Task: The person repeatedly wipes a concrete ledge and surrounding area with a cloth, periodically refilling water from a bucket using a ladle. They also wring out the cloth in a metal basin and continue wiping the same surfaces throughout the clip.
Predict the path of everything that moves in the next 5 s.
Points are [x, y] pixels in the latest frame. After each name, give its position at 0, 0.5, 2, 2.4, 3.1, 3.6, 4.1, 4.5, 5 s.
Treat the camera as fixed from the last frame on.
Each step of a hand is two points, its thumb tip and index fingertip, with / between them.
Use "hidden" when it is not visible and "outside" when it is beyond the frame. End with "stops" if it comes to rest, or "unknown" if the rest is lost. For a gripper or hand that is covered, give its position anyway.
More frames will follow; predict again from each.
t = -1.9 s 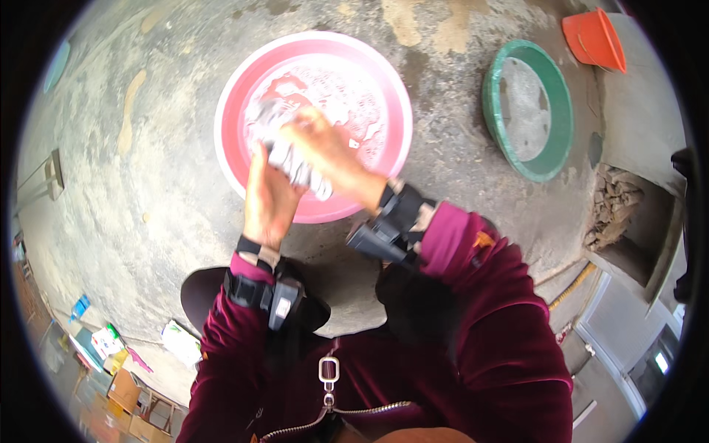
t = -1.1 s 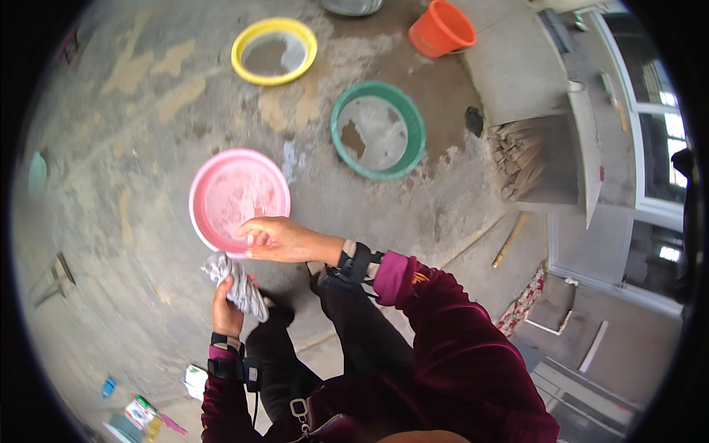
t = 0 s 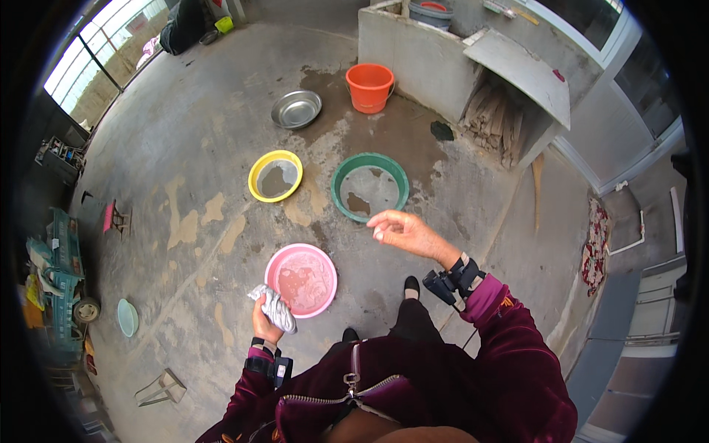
light grey wrung cloth: [275, 308] [370, 227] [435, 132] [395, 98] [372, 54] [349, 45] [360, 42] stops
left hand: [261, 295]/[275, 293] [360, 213]/[372, 216] [424, 122]/[429, 126] [382, 90]/[390, 93] [362, 48]/[367, 52] [341, 41]/[346, 44] [353, 38]/[357, 41] [350, 35]/[355, 39] [347, 38]/[351, 41]
right hand: [377, 237]/[371, 227] [488, 159]/[481, 152] [491, 31]/[483, 26] [458, 12]/[453, 12] outside outside outside outside [428, 14]/[430, 20]

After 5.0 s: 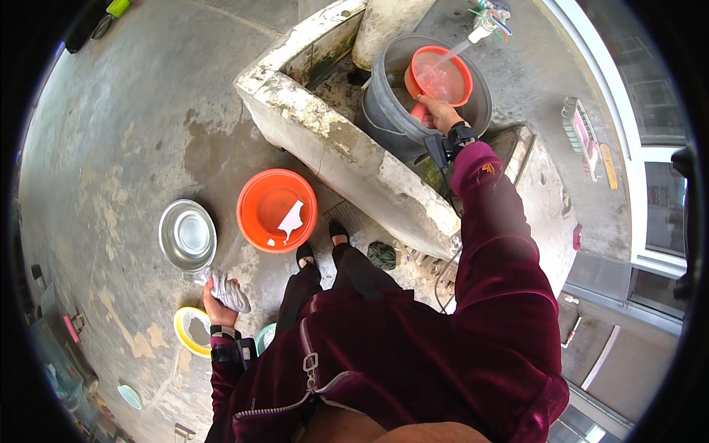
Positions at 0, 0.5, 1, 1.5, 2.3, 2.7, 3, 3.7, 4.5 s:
orange plastic ladle: [439, 78] [447, 89] [467, 82] [464, 89] [464, 90] [454, 91] [452, 93] [452, 90] [435, 83]
right hand: [415, 92]/[417, 102] [454, 114]/[454, 115] [471, 125]/[486, 115] [473, 134]/[484, 124] [480, 123]/[483, 124] [473, 115]/[475, 120] [474, 114]/[472, 116] [475, 114]/[471, 117] [471, 121]/[468, 119]

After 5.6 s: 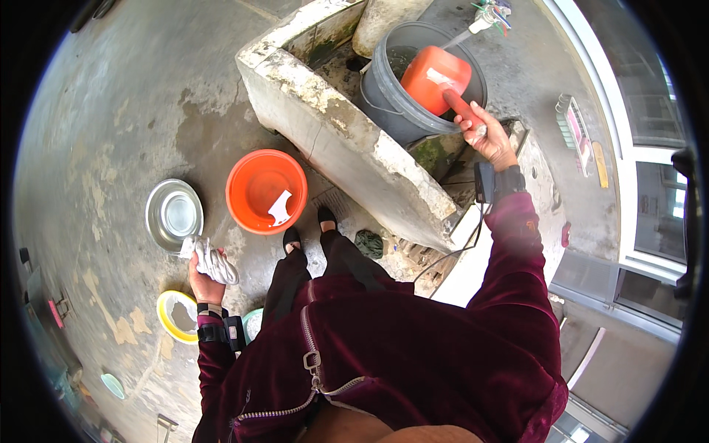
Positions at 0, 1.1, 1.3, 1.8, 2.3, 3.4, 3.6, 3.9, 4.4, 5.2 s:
light grey wrung cloth: [213, 261] [204, 241] [200, 235] [200, 238] [205, 241] [251, 240] [257, 255] [280, 248] [322, 282] [320, 342]
orange plastic ladle: [436, 80] [459, 110] [458, 112] [456, 111] [444, 94] stops
left hand: [193, 253]/[207, 245] [186, 228]/[201, 221] [185, 223]/[202, 217] [184, 225]/[199, 217] [187, 230]/[203, 219] [245, 231]/[259, 220] [252, 238]/[268, 235] [277, 230]/[291, 227] [319, 266]/[327, 262] [312, 329]/[313, 324]
right hand: [473, 104]/[455, 105] [411, 168]/[421, 158] [412, 167]/[421, 165] [410, 163]/[424, 153] [439, 165]/[452, 160] [324, 275]/[324, 253] [401, 277]/[401, 263] [465, 302]/[468, 293] [526, 288]/[529, 281] [548, 208]/[551, 202]

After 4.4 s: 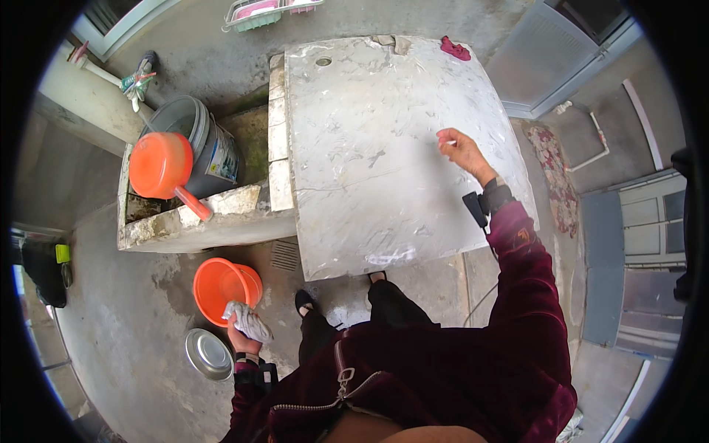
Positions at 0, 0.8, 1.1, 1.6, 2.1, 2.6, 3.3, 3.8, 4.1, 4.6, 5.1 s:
light grey wrung cloth: [248, 321] [285, 365] [280, 354] [288, 356] [274, 354] [250, 377] [224, 353] [218, 335] [213, 332] [198, 346] [199, 347]
beige wiping rag: [402, 45] [401, 45] [404, 47] [393, 52] [331, 102] [275, 131] [282, 72] [283, 68] [289, 94] [270, 182] [241, 197]
left hand: [232, 312]/[240, 306] [265, 359]/[271, 355] [264, 350]/[270, 344] [272, 351]/[278, 345] [258, 349]/[267, 342] [236, 374]/[242, 367] [209, 350]/[217, 344] [203, 331]/[213, 326] [198, 328]/[209, 323] [186, 343]/[195, 336] [186, 343]/[194, 336]
right hand: [440, 145]/[438, 137] [400, 63]/[397, 57] [410, 60]/[410, 54] [402, 72]/[403, 71] [337, 82]/[333, 83] [281, 150]/[281, 143] [283, 82]/[282, 79] [285, 69]/[287, 63] [288, 101]/[291, 95] [279, 195]/[280, 192] [256, 200]/[253, 192]

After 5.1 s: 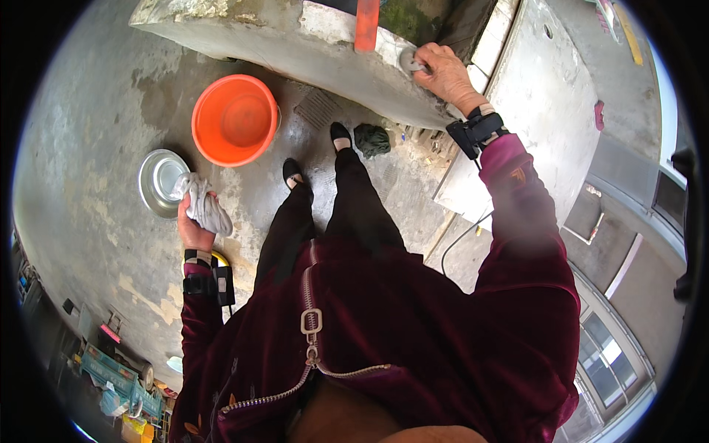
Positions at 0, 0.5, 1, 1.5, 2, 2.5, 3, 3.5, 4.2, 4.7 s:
light grey wrung cloth: [204, 205] [206, 215] [205, 205] [202, 218] [205, 218] [181, 216] [125, 199] [113, 184] [85, 102] [89, 52]
beige wiping rag: [415, 61] [401, 49] [411, 91] outside outside outside [207, 4] outside outside outside
left hand: [185, 196]/[200, 185] [189, 207]/[203, 195] [188, 200]/[203, 187] [186, 217]/[197, 204] [191, 218]/[201, 207] [168, 218]/[177, 207] [115, 197]/[124, 188] [103, 182]/[112, 173] [78, 99]/[88, 93] [85, 47]/[95, 44]
right hand: [420, 74]/[422, 64] [401, 54]/[406, 47] [407, 97]/[404, 88] [271, 5]/outside outside outside [209, 4]/outside outside outside outside

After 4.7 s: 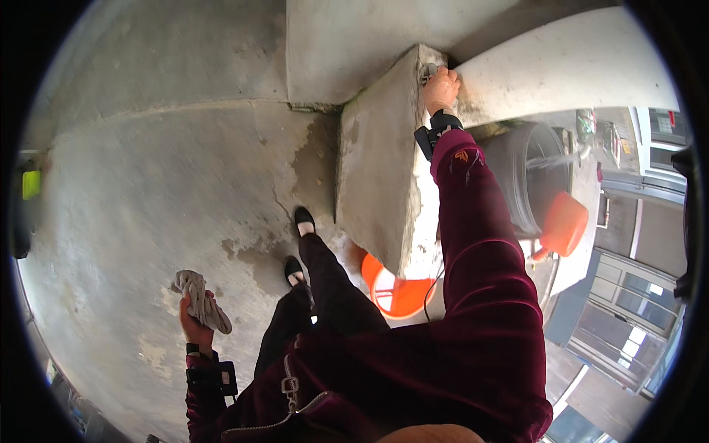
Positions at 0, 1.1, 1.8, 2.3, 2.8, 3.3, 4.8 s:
light grey wrung cloth: [202, 300] [151, 194] [147, 192] [140, 186] [142, 181] [142, 207] [174, 258]
beige wiping rag: [431, 74] [446, 138] [439, 78] [440, 194] [421, 189] [392, 361] [425, 362]
left hand: [184, 293]/[198, 283] [135, 178]/[151, 173] [133, 173]/[155, 174] [130, 168]/[147, 167] [136, 158]/[155, 163] [135, 187]/[158, 201] [173, 243]/[194, 250]
right hand: [431, 78]/[437, 70] [440, 138]/[442, 132] [433, 90]/[438, 80] [429, 197]/[434, 191] [409, 201]/[420, 184] [382, 368]/[397, 363] [422, 369]/[432, 364]

